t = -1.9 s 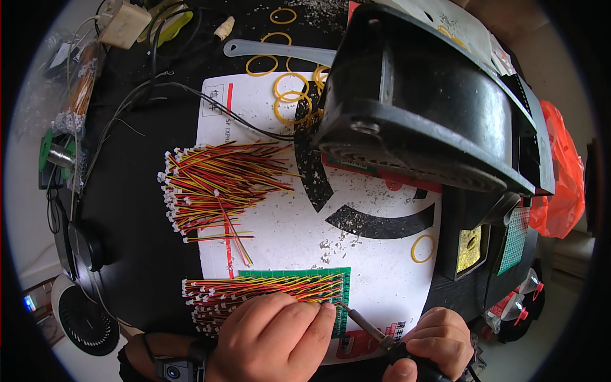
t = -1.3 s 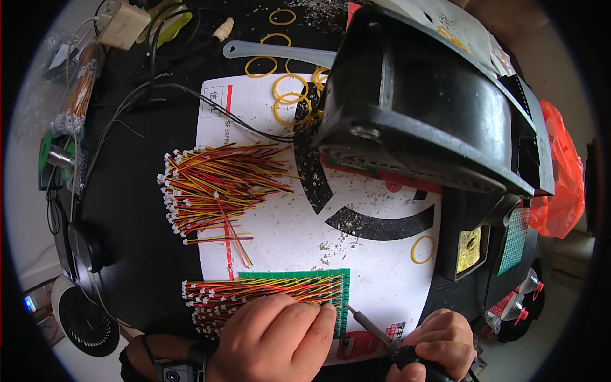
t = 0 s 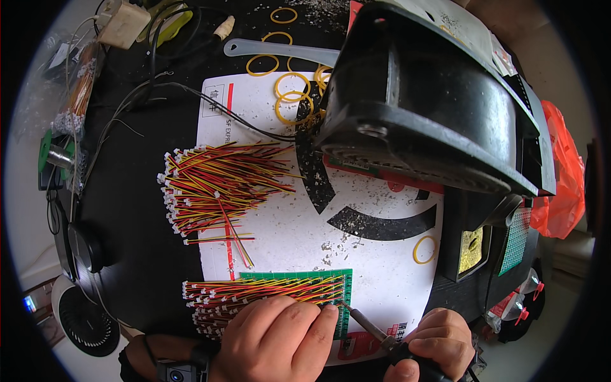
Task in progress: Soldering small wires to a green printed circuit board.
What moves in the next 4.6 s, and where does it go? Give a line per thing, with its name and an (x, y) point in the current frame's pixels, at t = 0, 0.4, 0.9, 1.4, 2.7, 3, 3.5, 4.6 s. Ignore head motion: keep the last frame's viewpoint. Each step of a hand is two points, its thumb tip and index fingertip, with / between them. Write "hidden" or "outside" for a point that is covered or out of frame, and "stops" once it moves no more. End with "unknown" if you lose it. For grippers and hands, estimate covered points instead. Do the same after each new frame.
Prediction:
soldering iron: (397, 350) (403, 354) (402, 350) (398, 348) (408, 356) (411, 349) (411, 357) (411, 355)
red, yellow and black wire with white plug: (234, 232) (234, 232) (234, 232) (234, 232) (234, 232) (235, 237) (237, 246) (311, 346)
left hand: (324, 323)/(328, 313) (324, 323)/(328, 313) (319, 316)/(327, 307) (318, 315)/(328, 306) (308, 316)/(325, 304) (219, 237)/(241, 216) (214, 232)/(216, 223) (322, 345)/(316, 339)
right hand: (399, 363)/(420, 343) (405, 368)/(426, 347) (395, 366)/(422, 344) (401, 360)/(421, 343) (419, 371)/(436, 347) (417, 360)/(433, 338) (422, 358)/(437, 350) (419, 359)/(431, 354)

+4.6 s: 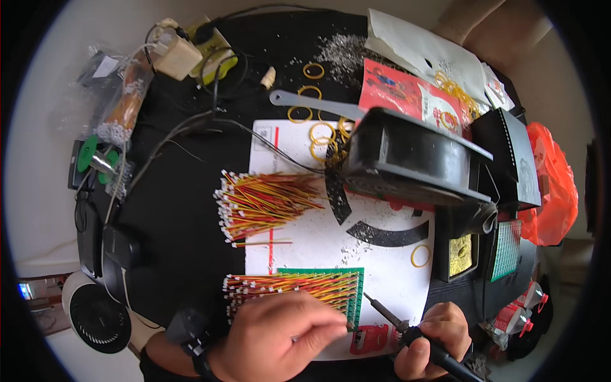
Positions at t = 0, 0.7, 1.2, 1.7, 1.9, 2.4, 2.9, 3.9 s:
soldering iron: (411, 334) (409, 334) (401, 333) (397, 332) (398, 333) (406, 338) stops
red, yellow and black wire with white plug: (329, 325) (340, 306) (337, 300) stops
left hand: (338, 324)/(334, 319) (340, 324)/(346, 312) (336, 319)/(343, 305) (336, 318)/(342, 303) (336, 318)/(344, 304) (335, 316)/(343, 302) (338, 321)/(342, 309) (337, 321)/(341, 307)
right hand: (417, 339)/(426, 332) (411, 342)/(426, 328) (404, 342)/(421, 325) (399, 343)/(416, 326) (400, 342)/(417, 326) (398, 350)/(418, 334) (402, 344)/(419, 327) (406, 349)/(422, 331)

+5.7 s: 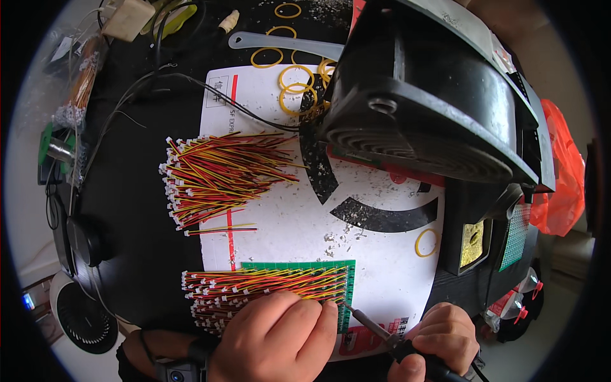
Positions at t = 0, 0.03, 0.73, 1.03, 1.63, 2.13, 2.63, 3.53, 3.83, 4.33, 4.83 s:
soldering iron: (401, 348) (402, 347) (412, 358) (418, 352) (416, 356) (424, 365) (434, 363) (417, 355) (405, 348) (417, 351) (408, 350)
red, yellow and black wire with white plug: (221, 230) (221, 230) (221, 230) (221, 230) (221, 230) (228, 232) (277, 371) (307, 341) (313, 313) (326, 317) (322, 304)
left hand: (322, 327)/(327, 310) (322, 327)/(328, 310) (321, 326)/(326, 310) (316, 314)/(328, 303) (242, 279)/(247, 273) (185, 242)/(185, 236) (263, 340)/(290, 341) (305, 329)/(322, 329) (315, 326)/(330, 322) (318, 334)/(337, 324) (317, 319)/(332, 308)
right hand: (408, 357)/(425, 340) (407, 357)/(424, 339) (411, 367)/(430, 346) (424, 365)/(439, 343) (417, 364)/(436, 348) (437, 375)/(454, 352) (442, 375)/(457, 351) (420, 362)/(442, 348) (394, 363)/(424, 343) (407, 363)/(431, 344) (398, 363)/(425, 344)

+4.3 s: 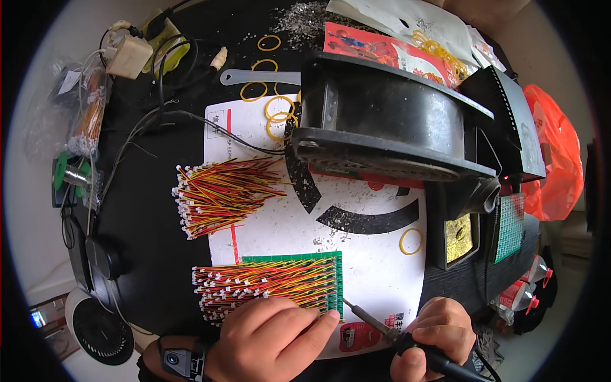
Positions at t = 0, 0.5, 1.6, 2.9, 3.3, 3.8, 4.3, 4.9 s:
soldering iron: (402, 342) (395, 342) (387, 337) (387, 337) (390, 340) (388, 339) (387, 338) (394, 342)
red, yellow and black wire with white plug: (321, 314) (317, 302) (316, 298) stops
left hand: (313, 329)/(328, 319) (313, 316)/(324, 305) stops
right hand: (394, 353)/(416, 335) (386, 353)/(412, 336) (383, 347)/(403, 330) (388, 347)/(407, 329) (383, 350)/(406, 330) (379, 351)/(405, 334) (388, 348)/(407, 330) (394, 355)/(412, 335)

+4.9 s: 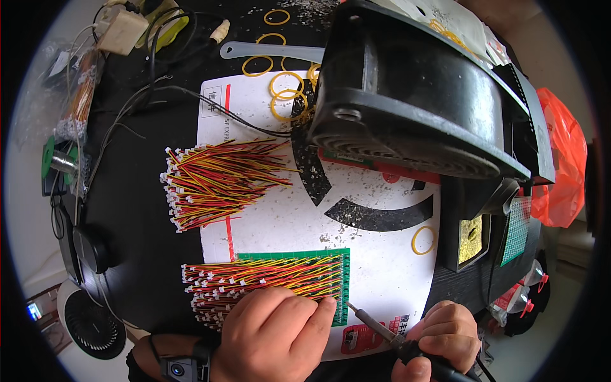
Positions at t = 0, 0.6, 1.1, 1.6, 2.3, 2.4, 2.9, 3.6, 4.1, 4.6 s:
red, yellow and black wire with white plug: hidden (204, 226) (206, 224) (260, 330) (293, 353) (297, 349) (324, 331) (319, 307) stops
left hand: (318, 316)/(327, 307) (232, 281)/(231, 273) (174, 246)/(165, 239) (256, 327)/(269, 310) (280, 328)/(295, 334) (284, 329)/(300, 335) (318, 342)/(333, 333) (317, 321)/(328, 309) (315, 323)/(328, 307) (312, 324)/(326, 306)
right hand: (406, 364)/(426, 342) (404, 359)/(428, 340) (421, 355)/(437, 343) (418, 359)/(438, 343) (415, 360)/(433, 343) (415, 360)/(434, 342) (409, 361)/(432, 345) (400, 358)/(420, 342) (392, 360)/(417, 337) (385, 364)/(413, 343)

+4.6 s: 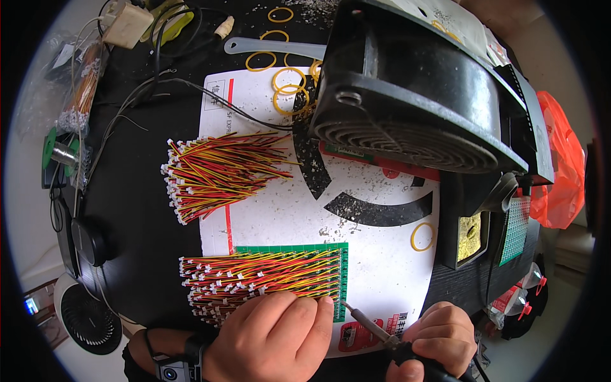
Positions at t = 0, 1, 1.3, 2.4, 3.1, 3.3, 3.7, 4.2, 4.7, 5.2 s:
soldering iron: (401, 350) (396, 346) (396, 346) (397, 345) (402, 352) (404, 351) (398, 345) (406, 350) (418, 354) (416, 352)
green circuit board with rows of wires: (290, 282) (290, 282) (290, 282) (290, 282) (290, 282) (290, 282) (290, 282) (290, 282) (292, 267) (282, 259)
left hand: (311, 319)/(326, 301) (320, 322)/(325, 310) (321, 323)/(327, 311) (319, 320)/(326, 311) (319, 320)/(328, 310) (318, 319)/(326, 309) (316, 318)/(330, 305) (319, 321)/(326, 308) (317, 310)/(333, 297) (202, 229)/(194, 223)
right hand: (384, 361)/(413, 340) (398, 354)/(417, 338) unknown

